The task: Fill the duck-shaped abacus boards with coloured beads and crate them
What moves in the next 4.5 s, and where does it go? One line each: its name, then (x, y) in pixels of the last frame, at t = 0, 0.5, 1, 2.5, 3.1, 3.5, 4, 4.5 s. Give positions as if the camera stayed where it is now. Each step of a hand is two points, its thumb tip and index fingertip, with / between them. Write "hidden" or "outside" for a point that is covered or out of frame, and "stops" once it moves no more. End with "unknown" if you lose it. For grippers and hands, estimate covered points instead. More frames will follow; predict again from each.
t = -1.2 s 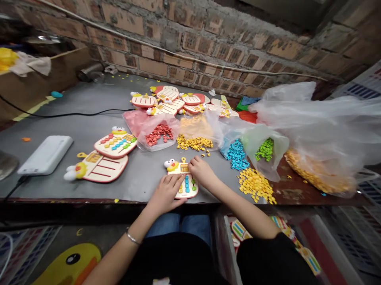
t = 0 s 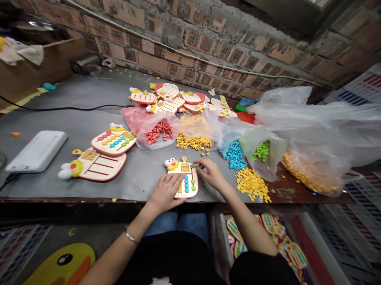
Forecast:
small green bead: (193, 166) (193, 171) (193, 182) stops
small green bead: hidden hidden hidden (219, 185) (193, 167) (192, 167) (192, 166) (195, 177)
right hand: (197, 170)/(192, 166) (193, 165)/(191, 166) (196, 179)/(192, 179) (221, 187)/(219, 190) (193, 166)/(193, 170) (192, 166)/(193, 169) (190, 170)/(191, 164) (194, 162)/(196, 171)

